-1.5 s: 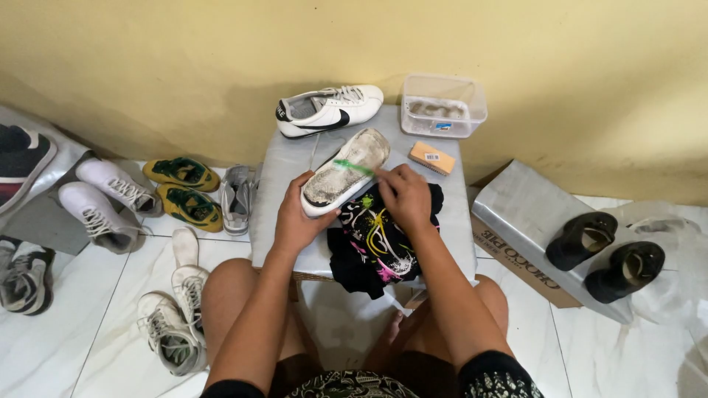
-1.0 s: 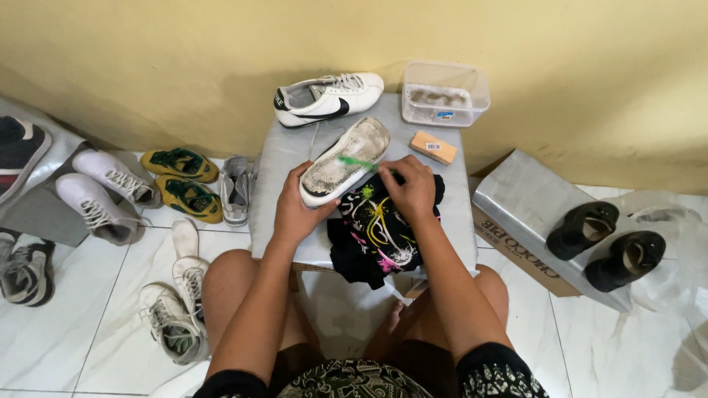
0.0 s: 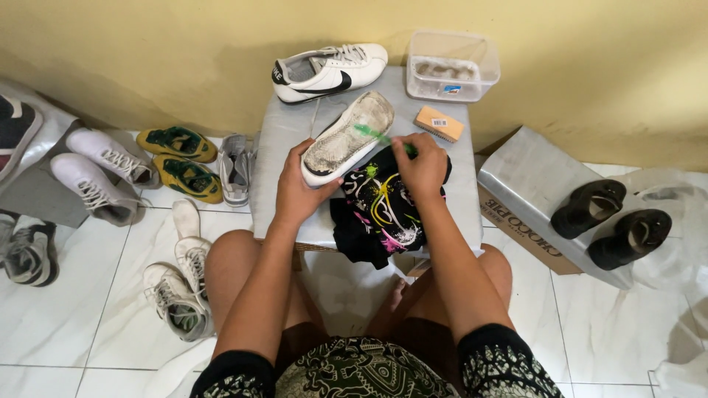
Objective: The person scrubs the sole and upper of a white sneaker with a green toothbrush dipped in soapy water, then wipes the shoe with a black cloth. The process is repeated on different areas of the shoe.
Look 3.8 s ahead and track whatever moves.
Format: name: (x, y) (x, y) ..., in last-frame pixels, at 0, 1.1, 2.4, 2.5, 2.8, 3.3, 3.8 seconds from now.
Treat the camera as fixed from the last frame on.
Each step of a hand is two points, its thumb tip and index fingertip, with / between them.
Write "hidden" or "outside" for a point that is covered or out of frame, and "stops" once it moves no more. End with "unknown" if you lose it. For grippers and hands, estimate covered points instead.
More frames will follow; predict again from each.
green toothbrush: (383, 137) (385, 130) (367, 138) (360, 151) (374, 133) (356, 156) (360, 157)
right hand: (393, 141)/(398, 143) (398, 140)/(401, 139) (387, 150)/(378, 144) (379, 156)/(370, 152) (388, 148)/(385, 143) (372, 161)/(369, 155) (373, 162)/(374, 154)

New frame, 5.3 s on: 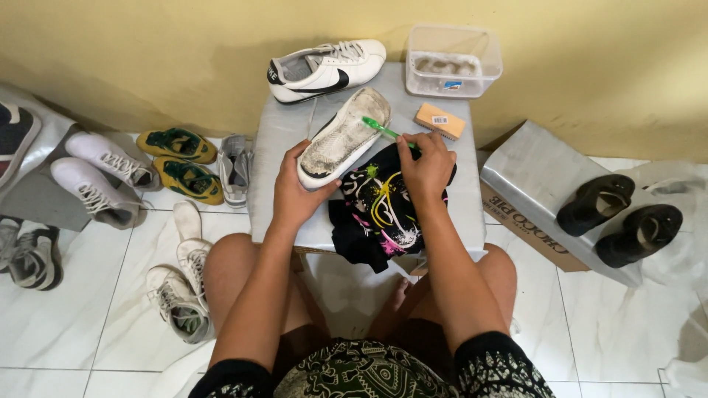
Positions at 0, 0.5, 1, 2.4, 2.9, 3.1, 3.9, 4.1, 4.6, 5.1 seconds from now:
green toothbrush: (389, 133) (438, 64) (432, 65) (388, 111) (380, 114) (386, 113) (381, 121) (390, 114) (396, 118) (406, 118)
right hand: (402, 138)/(404, 142) (445, 98)/(450, 71) (447, 67)/(455, 70) (407, 131)/(395, 116) (402, 135)/(389, 122) (404, 132)/(393, 120) (398, 134)/(390, 125) (409, 135)/(399, 122) (414, 135)/(405, 125) (420, 135)/(413, 125)

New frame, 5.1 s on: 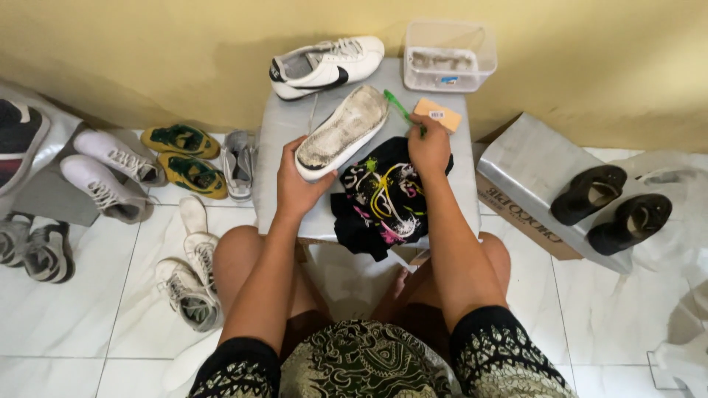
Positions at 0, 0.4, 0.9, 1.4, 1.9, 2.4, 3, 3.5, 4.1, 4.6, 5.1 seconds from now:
white sneaker with dirty sole: (342, 132) (342, 133) (344, 134) (346, 137) (349, 128) (349, 117) (351, 112) (352, 112) (351, 115) (334, 126) (362, 99)
green toothbrush: (404, 112) (401, 116) (395, 126) (395, 129) (400, 123) (389, 119) (454, 36) (468, 56) stops
black cloth with colorful print: (385, 198) (385, 198) (385, 198) (385, 198) (385, 198) (385, 198) (385, 198) (385, 198) (385, 193) (369, 157) (370, 174)
left hand: (337, 172)/(305, 139) (340, 173)/(307, 139) (339, 175)/(308, 141) (342, 177)/(310, 146) (342, 179)/(312, 143) (337, 160)/(315, 124) (335, 158)/(317, 120) (337, 157)/(317, 120) (333, 159)/(316, 119) (332, 164)/(319, 122) (331, 163)/(314, 127)
right hand: (417, 128)/(411, 118) (405, 126)/(410, 122) (402, 129)/(408, 129) (407, 128)/(409, 131) (412, 121)/(415, 128) (401, 129)/(404, 127) (469, 68)/(464, 48) (484, 63)/(481, 53) (416, 150)/(426, 142) (382, 76)/(379, 67) (324, 117)/(327, 99)

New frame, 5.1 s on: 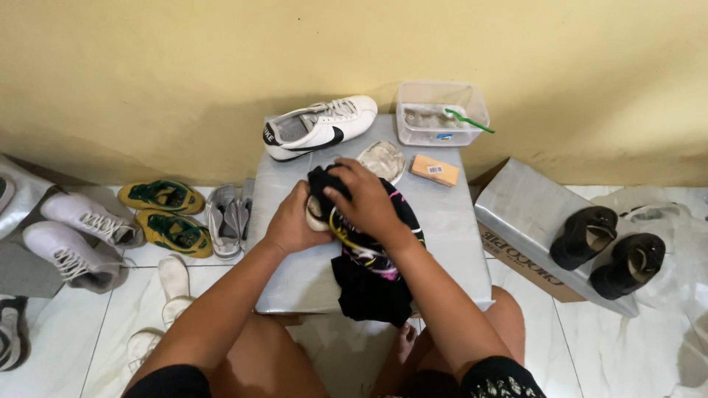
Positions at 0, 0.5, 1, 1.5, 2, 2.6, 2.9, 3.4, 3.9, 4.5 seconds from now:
white sneaker with dirty sole: (363, 169) (337, 194) (342, 187) (343, 187) (337, 190) (348, 185) (344, 187) (353, 176) (348, 183) (349, 182)
black cloth with colorful print: (374, 245) (378, 237) (382, 234) (385, 231) (374, 251) (386, 236) (378, 237) (383, 256) (392, 251) (394, 259)
right hand: (325, 192)/(328, 173) (353, 156)/(353, 143) (375, 142)/(374, 127) (384, 151)/(378, 136) (350, 193)/(338, 184) (420, 174)/(425, 159) (389, 159)/(391, 148) (335, 211)/(327, 200) (466, 196)/(465, 188) (386, 279)/(371, 265)

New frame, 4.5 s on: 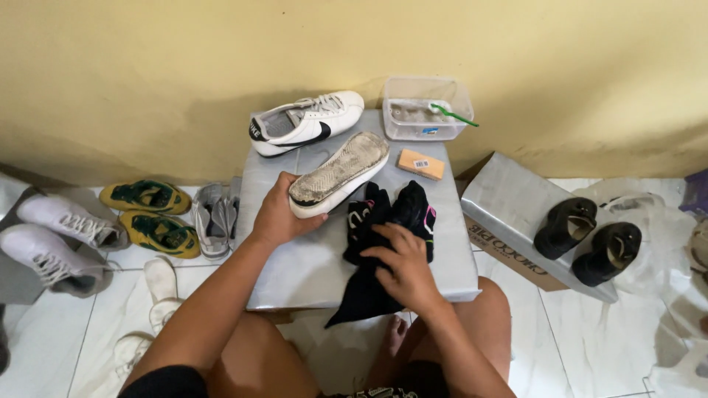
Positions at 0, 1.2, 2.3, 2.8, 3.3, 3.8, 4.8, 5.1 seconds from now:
white sneaker with dirty sole: (340, 174) (341, 174) (327, 192) (330, 189) stops
green toothbrush: (455, 115) (455, 116) (406, 142) (379, 169) (373, 173) (378, 170) (391, 160) (382, 171)
black cloth with colorful print: (385, 250) (412, 265) stops
left hand: (325, 219)/(299, 187) (328, 218)/(300, 186) (298, 242)/(288, 193) (309, 235)/(290, 189) (315, 231)/(291, 189) stops
right hand: (378, 270)/(363, 256) (476, 118)/(474, 119) (417, 170)/(412, 166) (398, 187)/(391, 173) (392, 186)/(386, 176) (398, 189)/(389, 176) (408, 181)/(403, 166) (397, 184)/(393, 173)

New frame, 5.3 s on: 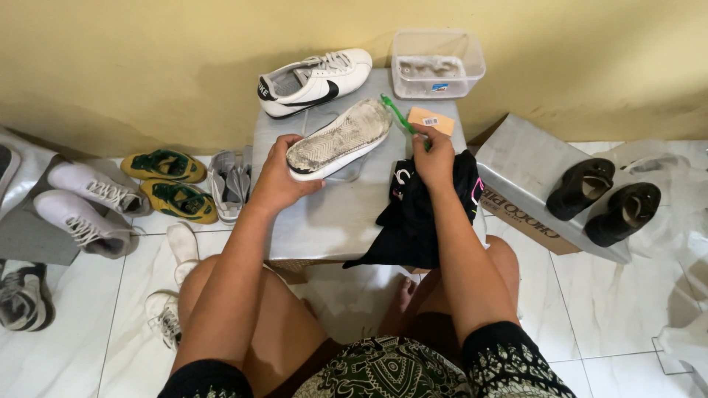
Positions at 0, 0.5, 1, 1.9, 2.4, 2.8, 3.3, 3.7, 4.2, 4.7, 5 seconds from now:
green toothbrush: (403, 119) (399, 121) (400, 121) (383, 129) (378, 136) (399, 118) (386, 126) (398, 119) (406, 116) (403, 120) (382, 125)
right hand: (417, 137)/(413, 126) (415, 138)/(414, 129) (417, 137)/(413, 127) (403, 144)/(397, 132) (398, 148)/(393, 136) (415, 138)/(408, 123) (409, 139)/(402, 127) (417, 137)/(410, 123) (424, 138)/(418, 119) (423, 143)/(414, 124) (409, 144)/(398, 129)

